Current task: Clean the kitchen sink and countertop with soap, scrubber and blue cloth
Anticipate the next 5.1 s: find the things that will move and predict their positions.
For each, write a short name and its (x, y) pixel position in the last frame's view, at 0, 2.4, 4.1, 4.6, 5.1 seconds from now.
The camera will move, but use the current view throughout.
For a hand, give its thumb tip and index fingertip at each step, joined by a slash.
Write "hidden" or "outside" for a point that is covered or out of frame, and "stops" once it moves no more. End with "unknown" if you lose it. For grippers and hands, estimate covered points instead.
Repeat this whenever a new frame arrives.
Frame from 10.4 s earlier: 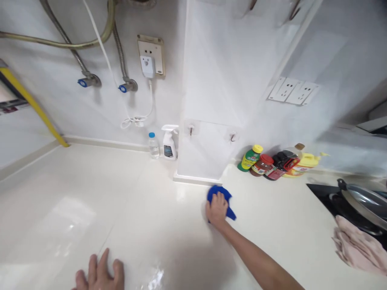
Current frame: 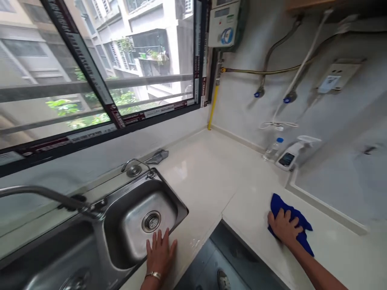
blue cloth: (289, 221) (221, 193) outside outside outside
right hand: (271, 214)/(278, 207) (212, 196)/(210, 185) outside outside outside

